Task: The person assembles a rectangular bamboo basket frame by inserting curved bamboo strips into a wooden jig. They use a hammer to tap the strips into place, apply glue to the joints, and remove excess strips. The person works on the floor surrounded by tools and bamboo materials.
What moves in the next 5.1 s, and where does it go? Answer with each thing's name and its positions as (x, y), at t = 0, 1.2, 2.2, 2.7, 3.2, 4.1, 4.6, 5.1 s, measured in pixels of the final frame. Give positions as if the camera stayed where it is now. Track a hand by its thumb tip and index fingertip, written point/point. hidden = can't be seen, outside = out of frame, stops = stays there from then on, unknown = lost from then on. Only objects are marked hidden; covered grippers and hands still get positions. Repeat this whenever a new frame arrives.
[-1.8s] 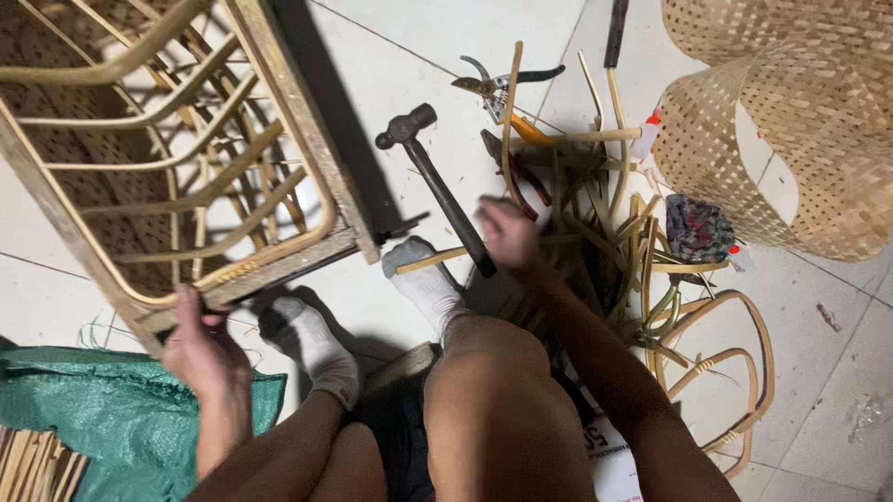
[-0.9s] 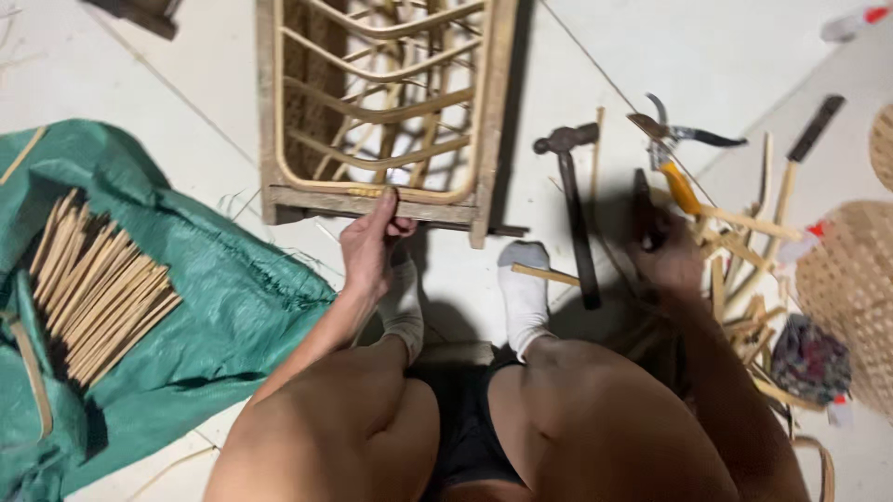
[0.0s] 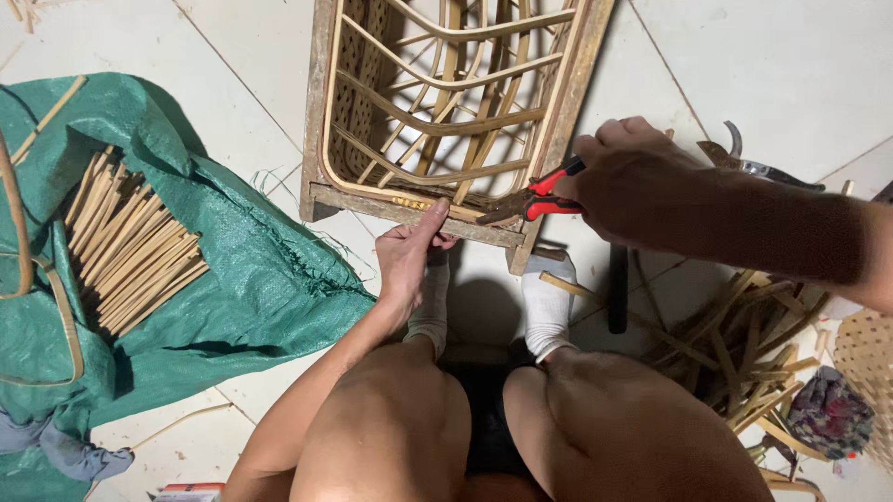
wooden jig with bamboo basket: (444, 100) (452, 105) (445, 86) (456, 80) (440, 74) (429, 72) (458, 71) (453, 78)
red-handled pliers: (537, 199) (516, 202) (355, 158) (362, 161) (347, 158) (383, 146) (682, 66) (708, 166)
left hand: (437, 209)/(434, 239) (397, 196)/(403, 226) (371, 194)/(362, 224) (361, 216)/(360, 249) (361, 181)/(366, 216) (345, 194)/(365, 210) (354, 150)/(338, 124) (354, 179)/(343, 155)
right hand: (591, 212)/(572, 192) (562, 219)/(547, 190) (404, 135)/(412, 130) (410, 171)/(423, 168) (401, 165)/(429, 154) (420, 170)/(446, 159) (676, 101)/(689, 126) (682, 191)/(713, 185)

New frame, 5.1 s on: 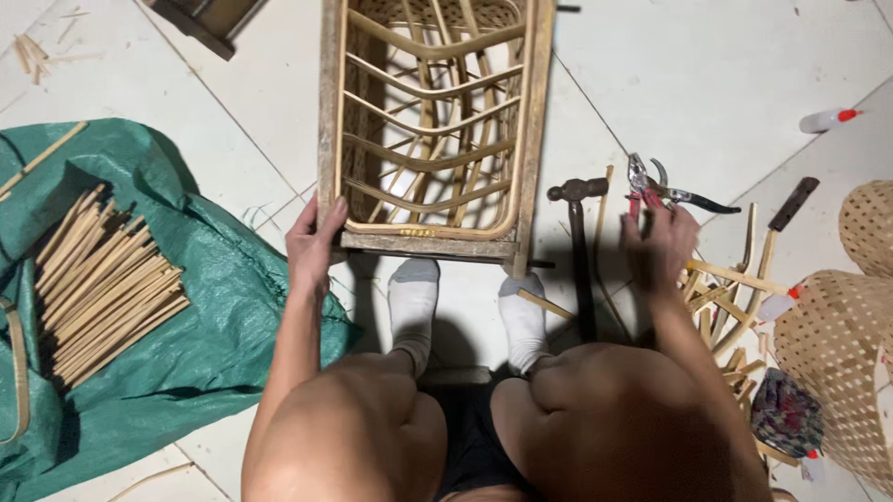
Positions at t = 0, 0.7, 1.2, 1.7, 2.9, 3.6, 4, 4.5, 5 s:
wooden jig with bamboo basket: (433, 119) (430, 110) (431, 101) (425, 105) (440, 99) (448, 114) (442, 110) (441, 104) (436, 91)
ball-peen hammer: (579, 251) (618, 176) (545, 32) (504, 36) (351, 179) (499, 242) (570, 220) (590, 204) (622, 166)
left hand: (343, 202)/(330, 183) (340, 200)/(327, 186) (341, 197)/(326, 182) (337, 197)/(322, 182) (281, 198)/(319, 188) (399, 242)/(380, 174) (361, 227)/(411, 198) (375, 228)/(410, 196) (367, 229)/(410, 194)
right hand: (624, 218)/(647, 212) (612, 155)/(603, 162) outside outside (371, 194)/(349, 171) (508, 272)/(497, 231) (566, 253)/(557, 214) (573, 229)/(574, 192) (599, 195)/(604, 167)

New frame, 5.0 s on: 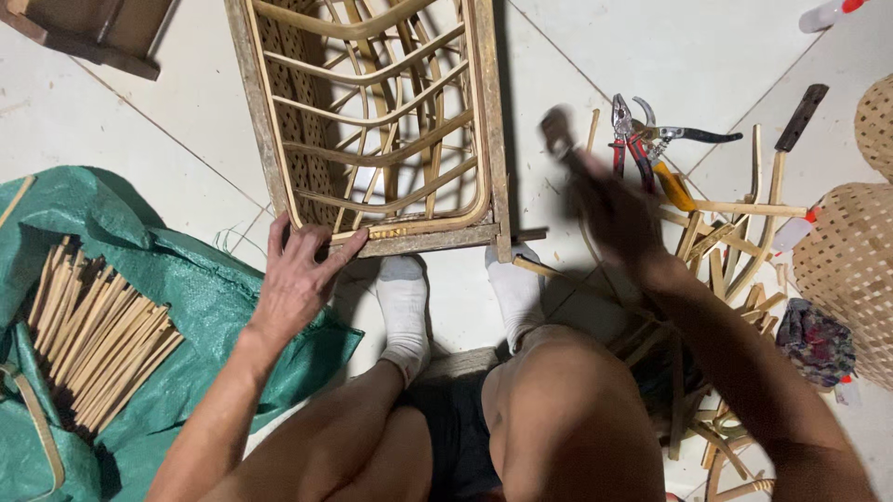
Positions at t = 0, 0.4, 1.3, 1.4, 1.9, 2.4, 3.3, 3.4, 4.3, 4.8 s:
wooden jig with bamboo basket: (374, 109) (384, 114) (349, 115) (356, 119) (367, 127) (378, 119) (375, 100) (375, 105) (384, 103) (381, 117)
red-handled pliers: (628, 142) (628, 142) (628, 142) (623, 165) (501, 172) (360, 200) (263, 185) (223, 191) (182, 213) (349, 215)
ball-peen hammer: (586, 170) (577, 223) (558, 242) stops
left hand: (336, 269)/(367, 229) (308, 241)/(329, 203) (352, 232)/(364, 253) (345, 233)/(361, 252) (346, 229)/(348, 258) (335, 229)/(344, 251) (352, 236)/(356, 264) (350, 232)/(357, 262) (361, 228)/(371, 250) (357, 232)/(362, 257)
right hand: (579, 186)/(582, 152) (571, 238)/(587, 227) (608, 200)/(648, 165) (607, 195)/(637, 169) (568, 208)/(541, 192) (472, 212)/(451, 191) (413, 171)/(419, 161) (371, 153)/(376, 147) (337, 187)/(344, 162) (471, 224)/(484, 201)

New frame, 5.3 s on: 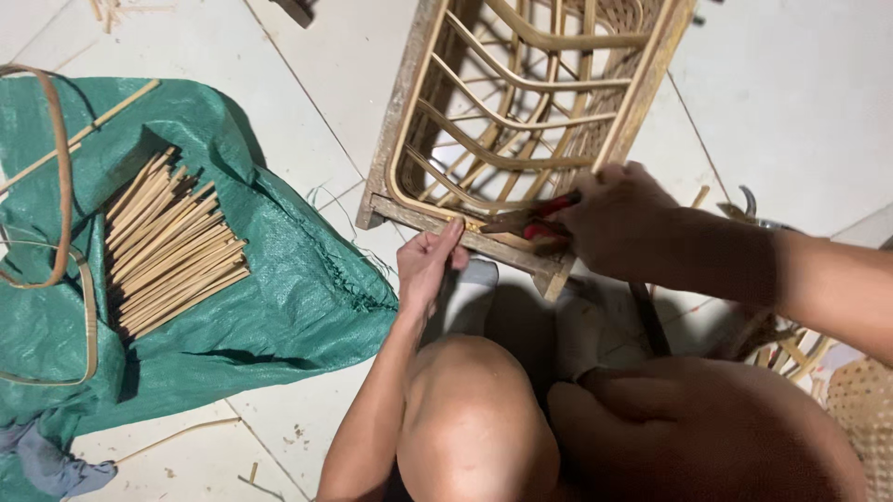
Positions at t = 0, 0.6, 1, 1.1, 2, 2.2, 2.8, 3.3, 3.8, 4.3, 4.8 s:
wooden jig with bamboo basket: (519, 119) (519, 105) (504, 96) (506, 100) (518, 100) (519, 94) (527, 105) (506, 101) (492, 91) (495, 85) (491, 93)
red-handled pliers: (537, 219) (652, 210) (684, 222) (684, 217) (703, 208) stops
ball-peen hammer: (647, 314) (647, 314) (647, 314) (647, 314) (798, 277) outside outside outside outside (840, 26) outside
left hand: (452, 227)/(448, 252) (398, 187)/(379, 161) (414, 215)/(386, 186) (431, 239)/(413, 207) (421, 257)/(471, 229) (427, 257)/(473, 229) (445, 256)/(465, 225) (410, 205)/(396, 165) (394, 201)/(381, 174) (395, 198)/(385, 178) (393, 198)/(383, 182)
right hand: (566, 243)/(579, 225) (659, 244)/(652, 269) (674, 241)/(682, 250) (672, 237)/(692, 239) (653, 258)/(658, 250) (666, 255)/(669, 230) (653, 226)/(654, 188) (646, 253)/(651, 217) (676, 127)/(669, 92) outside outside

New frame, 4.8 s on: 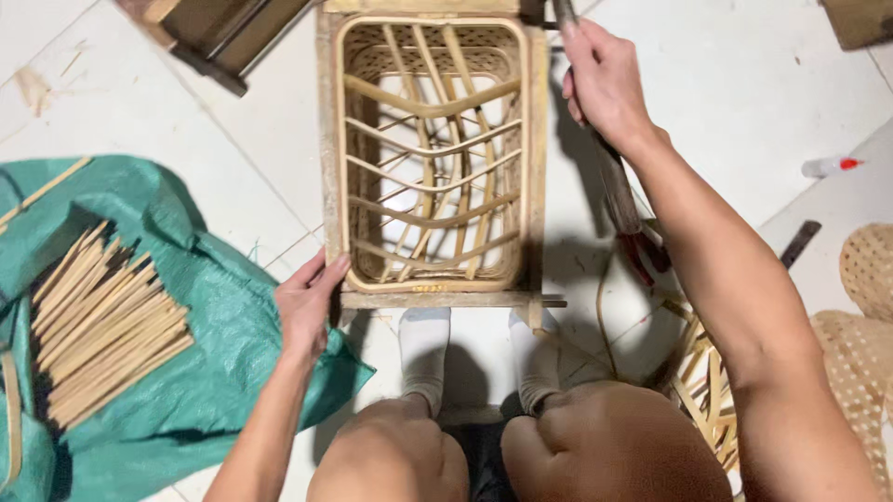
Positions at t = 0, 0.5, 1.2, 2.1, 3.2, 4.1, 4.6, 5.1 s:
wooden jig with bamboo basket: (433, 156) (430, 151) (422, 142) (436, 151) (451, 159) (460, 156) (464, 145) (464, 140)
ball-peen hammer: (593, 112) (542, 99) (519, 83) (350, 137) (599, 261) (592, 140) (640, 182) (600, 246)
left hand: (346, 260)/(338, 244) (334, 257)/(330, 240) (304, 255)/(332, 243) (282, 267)/(316, 250) (444, 311)/(414, 263) (452, 308)/(420, 266) (451, 305)/(415, 268) (430, 313)/(399, 272)
right hand: (569, 32)/(555, 46) (485, 6)/(486, 37) outside/(466, 17) (332, 136)/(329, 122) (596, 279)/(608, 269) (600, 146)/(587, 111) (633, 187)/(643, 161) (612, 260)/(619, 251)

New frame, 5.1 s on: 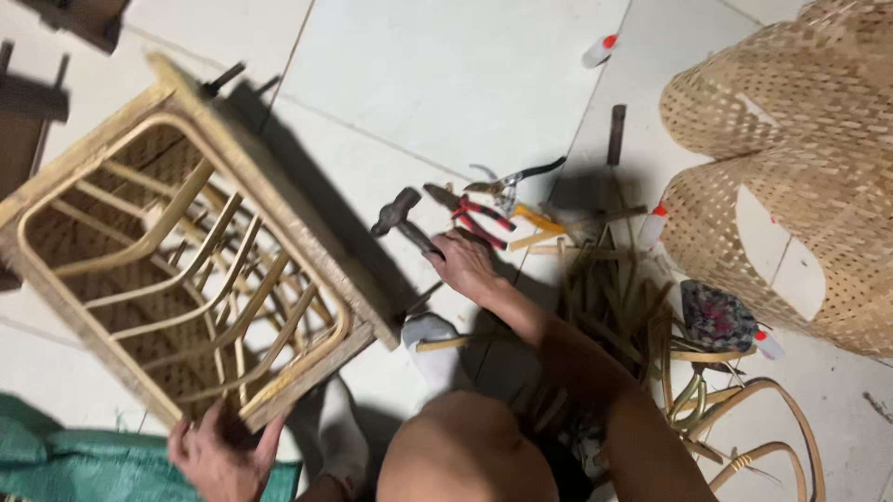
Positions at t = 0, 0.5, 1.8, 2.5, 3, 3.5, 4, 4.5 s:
wooden jig with bamboo basket: (188, 258) (195, 288) (196, 289) (202, 286) (210, 289) (208, 293) (202, 297) (205, 303)
ball-peen hammer: (421, 240) (438, 266) stops
glue bottle with red cap: (600, 52) (606, 51) (109, 186) (114, 180) (139, 163) (160, 150) (188, 122) (224, 115)
left hand: (284, 412)/(221, 403) (300, 428)/(236, 416) (50, 286)/(6, 282) (59, 285)/(5, 281) (58, 286)/(5, 276) (56, 288)/(0, 273) (55, 289)/(7, 270) (57, 290)/(9, 274)
right hand: (431, 249)/(435, 236) (580, 35)/(613, 29) (85, 210)/(43, 187) (89, 196)/(50, 181) (115, 174)/(78, 158) (141, 161)/(100, 143) (163, 141)/(130, 115) (196, 130)/(178, 112)

